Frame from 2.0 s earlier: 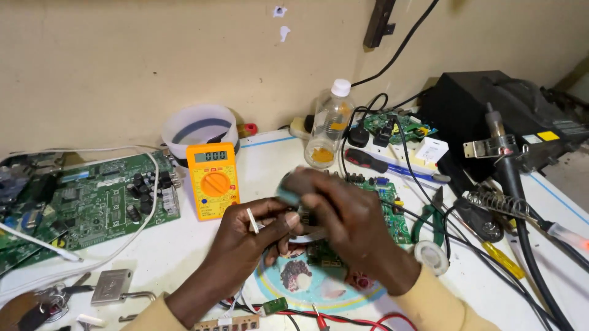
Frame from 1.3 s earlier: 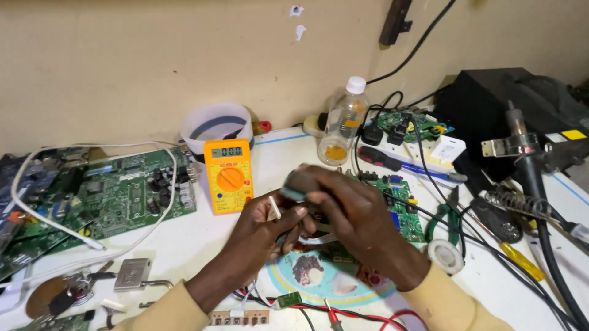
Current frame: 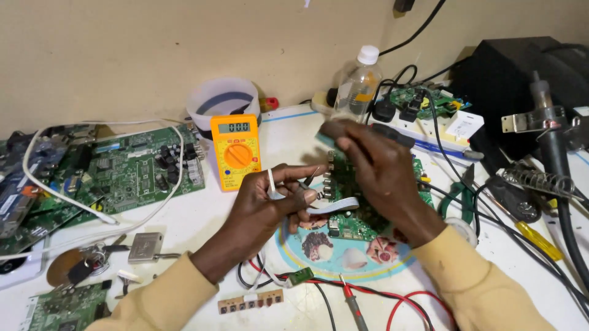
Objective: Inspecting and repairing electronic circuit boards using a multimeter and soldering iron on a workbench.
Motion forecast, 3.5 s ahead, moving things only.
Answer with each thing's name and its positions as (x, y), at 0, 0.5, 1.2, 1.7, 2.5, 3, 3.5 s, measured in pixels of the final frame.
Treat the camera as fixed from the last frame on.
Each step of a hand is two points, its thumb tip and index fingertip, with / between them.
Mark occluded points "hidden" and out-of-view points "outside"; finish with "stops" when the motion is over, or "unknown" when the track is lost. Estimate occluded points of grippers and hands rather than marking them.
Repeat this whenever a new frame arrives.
green-backed sandpaper piece: (331, 134) (310, 171) (324, 155) (344, 142) (472, 125) (501, 279) hidden
black multimeter probe: (304, 187) (299, 193) (292, 202) (298, 200) (272, 165) (273, 202) hidden
white ribbon cable with button strip: (276, 195) (288, 191) (279, 187) (282, 188) (287, 191) (304, 163) (246, 171)
green circuit board with blue heatsink: (354, 202) (354, 202) (354, 202) (354, 202) (354, 202) (354, 202) (390, 185)
left hand: (317, 198)/(323, 171) (322, 201)/(318, 184) (311, 182)/(313, 176) (315, 190)/(321, 172) (300, 164)/(313, 133) (270, 240)/(296, 157) (349, 195)/(347, 159)
right hand: (339, 149)/(329, 130) (327, 170)/(317, 145) (342, 158)/(327, 138) (352, 152)/(343, 132) (492, 130)/(479, 108) (516, 282)/(519, 281) (441, 210)/(439, 204)

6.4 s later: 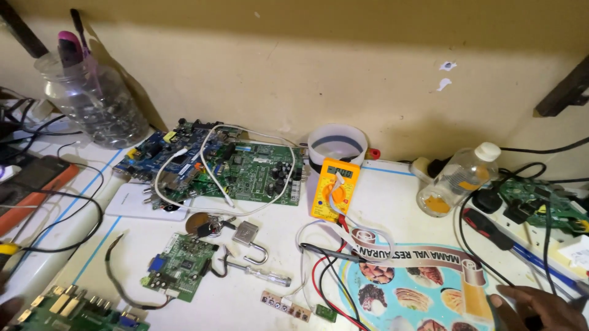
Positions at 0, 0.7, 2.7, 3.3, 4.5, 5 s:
white ribbon cable with button strip: (354, 230) (326, 248) outside outside outside (506, 320)
green circuit board with blue heatsink: hidden (79, 304) (172, 303) (426, 223) (442, 236) (454, 248)
right hand: (488, 293)/(500, 287) (489, 298)/(497, 290) (535, 254)/(546, 248) (481, 254)/(484, 240) (498, 252)/(510, 245) (494, 256)/(501, 246)

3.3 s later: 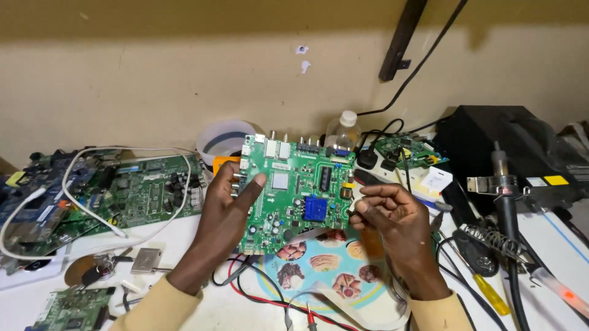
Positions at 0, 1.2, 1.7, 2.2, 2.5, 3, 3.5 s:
white ribbon cable with button strip: (382, 290) (387, 270) (379, 260) (310, 295) (342, 261) (309, 180) hidden
green circuit board with blue heatsink: (294, 193) (307, 200) (319, 208) (250, 156) (111, 111) (129, 117) (298, 218)
left hand: (261, 173)/(259, 165) (274, 199)/(270, 189) (294, 235)/(288, 218) (215, 172)/(205, 164) (89, 124)/(61, 121) (92, 150)/(54, 214) (251, 199)/(256, 175)
right hand: (360, 206)/(361, 193) (371, 200)/(379, 191) (371, 203)/(375, 194) (308, 288)/(303, 273) (345, 241)/(345, 246) (298, 207)/(311, 184) (352, 263)/(339, 248)

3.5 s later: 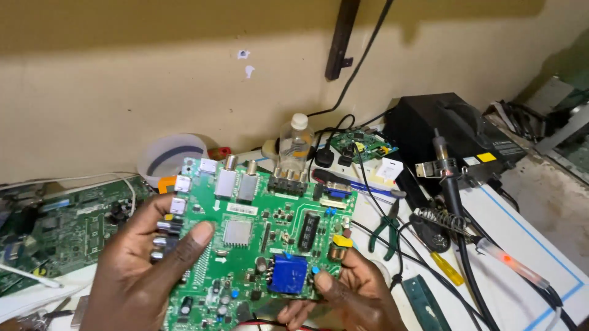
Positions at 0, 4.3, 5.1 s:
green circuit board with blue heatsink: (258, 239) hidden outside
blue circuit board: hidden outside (295, 226)
left hand: (205, 225)/(209, 195) outside (271, 265)/(249, 224)
right hand: (321, 272)/(307, 256) (333, 260)/(323, 244) (344, 213)/(344, 187)

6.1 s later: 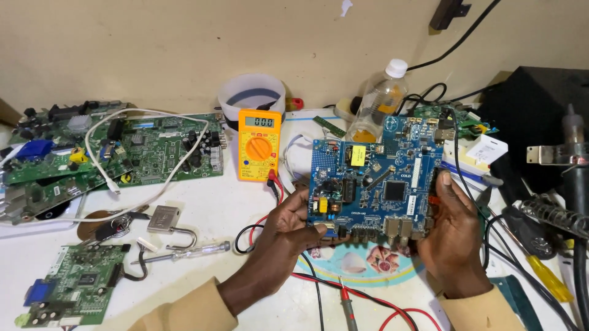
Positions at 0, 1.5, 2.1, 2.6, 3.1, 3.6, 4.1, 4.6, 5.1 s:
blue circuit board: (373, 184) (363, 196) (355, 217) (347, 216) (350, 200) (353, 198) (350, 199) (349, 191) (348, 197)
left hand: (324, 226)/(307, 185) (316, 211)/(312, 188) (331, 228)/(333, 223) (309, 223)/(317, 225) (312, 231)/(313, 242) (302, 245)/(314, 235) (320, 224)/(327, 214) (329, 228)/(328, 226) (340, 225)/(341, 222)
right hand: (428, 203)/(435, 171) (417, 224)/(427, 180) (393, 190)/(395, 179) (380, 197)/(378, 190) (332, 225)/(328, 220) (336, 224)/(333, 221) (345, 219)/(335, 213) (342, 218)/(338, 208) outside/(582, 247)

